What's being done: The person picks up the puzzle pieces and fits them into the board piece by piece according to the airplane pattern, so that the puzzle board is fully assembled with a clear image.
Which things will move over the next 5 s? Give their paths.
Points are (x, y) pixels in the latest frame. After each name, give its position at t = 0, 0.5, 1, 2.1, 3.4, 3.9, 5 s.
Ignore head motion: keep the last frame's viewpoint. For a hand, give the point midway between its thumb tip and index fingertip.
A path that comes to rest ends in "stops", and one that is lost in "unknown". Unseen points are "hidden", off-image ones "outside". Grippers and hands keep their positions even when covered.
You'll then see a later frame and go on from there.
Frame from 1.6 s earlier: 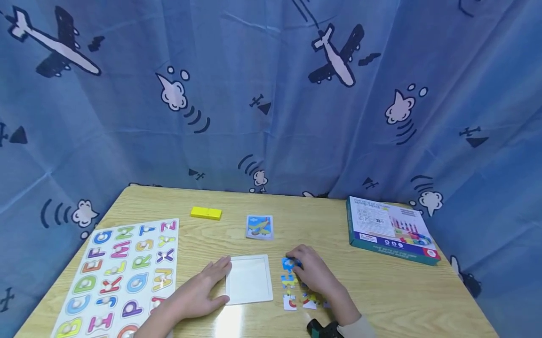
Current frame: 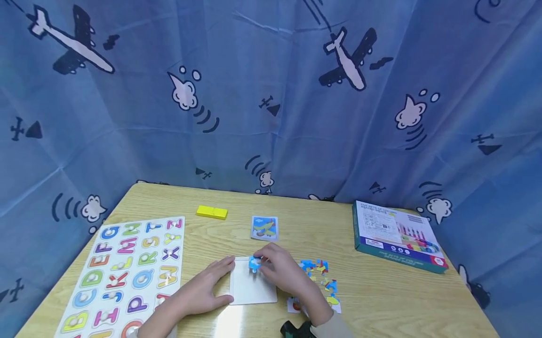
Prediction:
blue corner puzzle piece with cloud: (254, 265) (240, 265) stops
blue sky edge puzzle piece: (307, 265) (307, 265) (307, 265) (307, 265) (307, 265) (306, 264) (294, 258)
right hand: (266, 261) (252, 261) (251, 262) (251, 262) (316, 261) (315, 263) (303, 257)

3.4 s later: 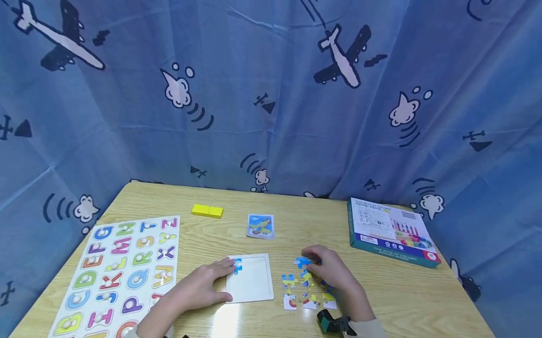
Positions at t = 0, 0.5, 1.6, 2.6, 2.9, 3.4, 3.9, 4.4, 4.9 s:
blue sky edge puzzle piece: (303, 262) (302, 261) (290, 256) (254, 261) (247, 262) stops
right hand: (312, 258) (311, 260) (298, 254) (263, 258) (258, 259) stops

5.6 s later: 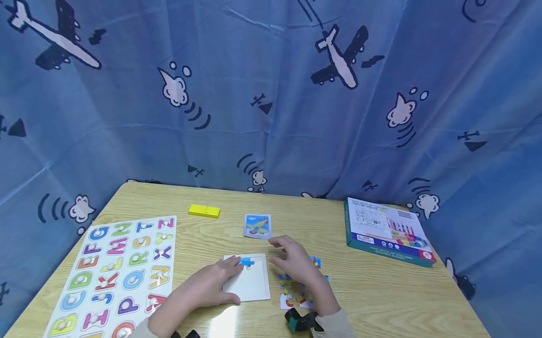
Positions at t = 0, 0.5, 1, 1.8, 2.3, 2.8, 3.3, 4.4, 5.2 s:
corner puzzle piece with red airplane tail: (317, 262) (317, 262) (315, 263) (316, 261) (314, 261) (292, 260) (272, 263) (257, 265) (258, 264)
right hand: (278, 248) (315, 252) (325, 257) (324, 259) (323, 259) (300, 257) (281, 259) (267, 261) (267, 261)

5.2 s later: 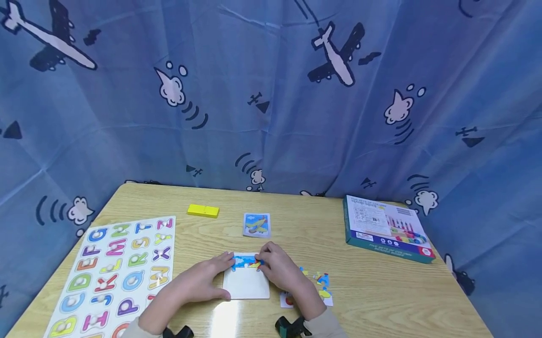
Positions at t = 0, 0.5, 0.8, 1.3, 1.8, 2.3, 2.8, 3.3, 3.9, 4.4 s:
blue-topped yellow edge puzzle piece: (284, 279) (284, 279) (284, 279) (285, 278) (284, 275) (269, 275) (245, 275) (235, 275) stops
right hand: (266, 260) (279, 256) (294, 269) (293, 277) (293, 274) (279, 272) (256, 273) (245, 272) stops

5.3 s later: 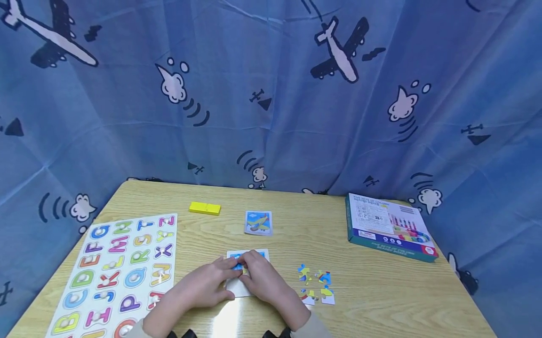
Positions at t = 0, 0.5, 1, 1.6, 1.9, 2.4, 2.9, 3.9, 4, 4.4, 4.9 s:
yellow and blue center puzzle piece: (304, 272) (304, 272) (304, 272) (304, 273) (304, 272) (296, 268) (286, 269) (249, 272) stops
right hand: (248, 268) (262, 265) (300, 263) (314, 272) (315, 273) (307, 266) (296, 267) (259, 268) stops

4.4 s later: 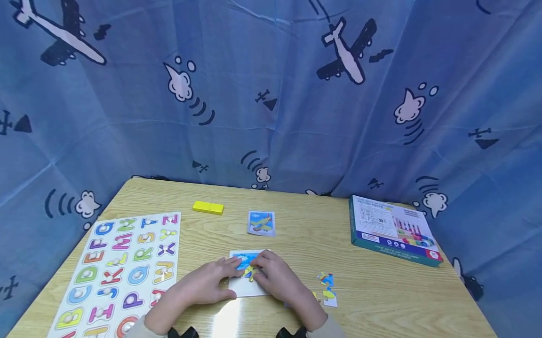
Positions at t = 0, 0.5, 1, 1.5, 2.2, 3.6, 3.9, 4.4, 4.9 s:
blue and yellow side puzzle piece: (327, 280) (327, 280) (327, 280) (327, 280) (327, 280) (325, 276) (321, 275) (303, 273) (277, 270)
right hand: (261, 268) (262, 270) (261, 270) (278, 264) (329, 268) (336, 275) (331, 273) (315, 271) (289, 268)

